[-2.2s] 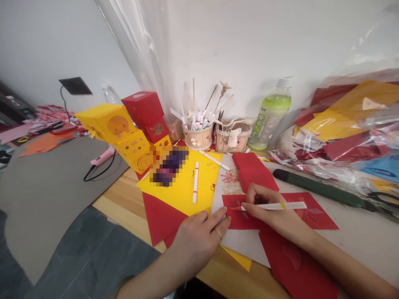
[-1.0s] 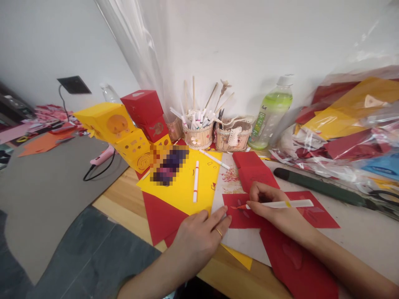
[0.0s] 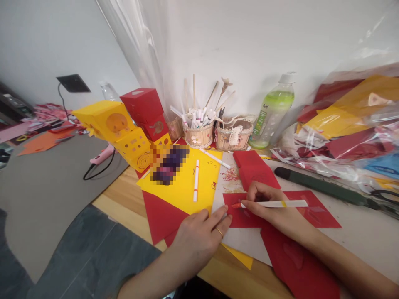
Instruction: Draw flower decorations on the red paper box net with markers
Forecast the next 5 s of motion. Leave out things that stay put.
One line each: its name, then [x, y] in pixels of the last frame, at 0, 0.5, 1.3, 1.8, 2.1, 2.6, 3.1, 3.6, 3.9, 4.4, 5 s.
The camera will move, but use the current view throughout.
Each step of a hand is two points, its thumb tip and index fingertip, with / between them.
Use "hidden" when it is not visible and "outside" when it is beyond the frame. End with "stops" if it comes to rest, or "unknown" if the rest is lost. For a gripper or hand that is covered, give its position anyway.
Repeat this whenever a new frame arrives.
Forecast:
white dual-tip marker with red and yellow tips: [270, 204] [271, 205] [275, 205] [273, 205] [273, 205] [275, 205] [275, 205] [275, 205] [285, 196] [315, 188] [285, 201]
right hand: [243, 199]/[255, 206] [244, 199]/[256, 205] [246, 199]/[260, 205] [245, 199]/[258, 205] [245, 199]/[257, 205] [248, 199]/[261, 205] [247, 199]/[260, 205] [248, 200]/[261, 206] [254, 188]/[271, 198] [277, 175]/[289, 189] [258, 194]/[275, 203]

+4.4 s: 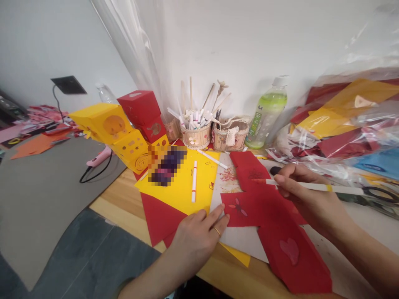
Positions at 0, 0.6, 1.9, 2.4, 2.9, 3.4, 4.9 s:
white dual-tip marker with red and yellow tips: [307, 186] [280, 199] [287, 209] [282, 209] [284, 207] [287, 208] [284, 210]
right hand: [272, 174]/[283, 187] [254, 193]/[270, 201] [259, 198]/[272, 208] [255, 200]/[267, 208] [257, 196]/[269, 205] [258, 196]/[271, 207] [256, 199]/[268, 208]

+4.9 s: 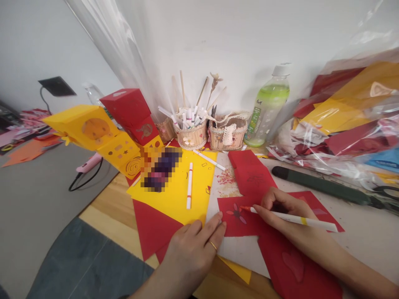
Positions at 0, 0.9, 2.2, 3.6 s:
white dual-tip marker with red and yellow tips: [288, 218] [291, 218] [291, 217] [301, 202]
right hand: [256, 205]/[270, 215] [256, 205]/[270, 215] [257, 203]/[272, 213] [271, 186]/[288, 206]

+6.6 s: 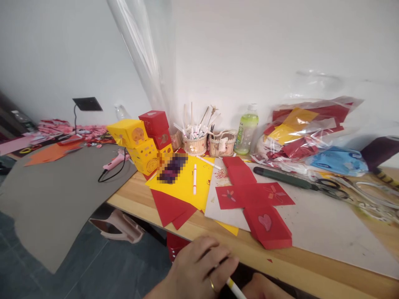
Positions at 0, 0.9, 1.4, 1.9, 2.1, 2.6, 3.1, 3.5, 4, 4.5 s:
white dual-tip marker with red and yellow tips: [237, 291] [251, 204] [255, 178] [247, 184] stops
left hand: [223, 272]/[232, 263] [218, 292]/[209, 292] [225, 215]/[225, 206] stops

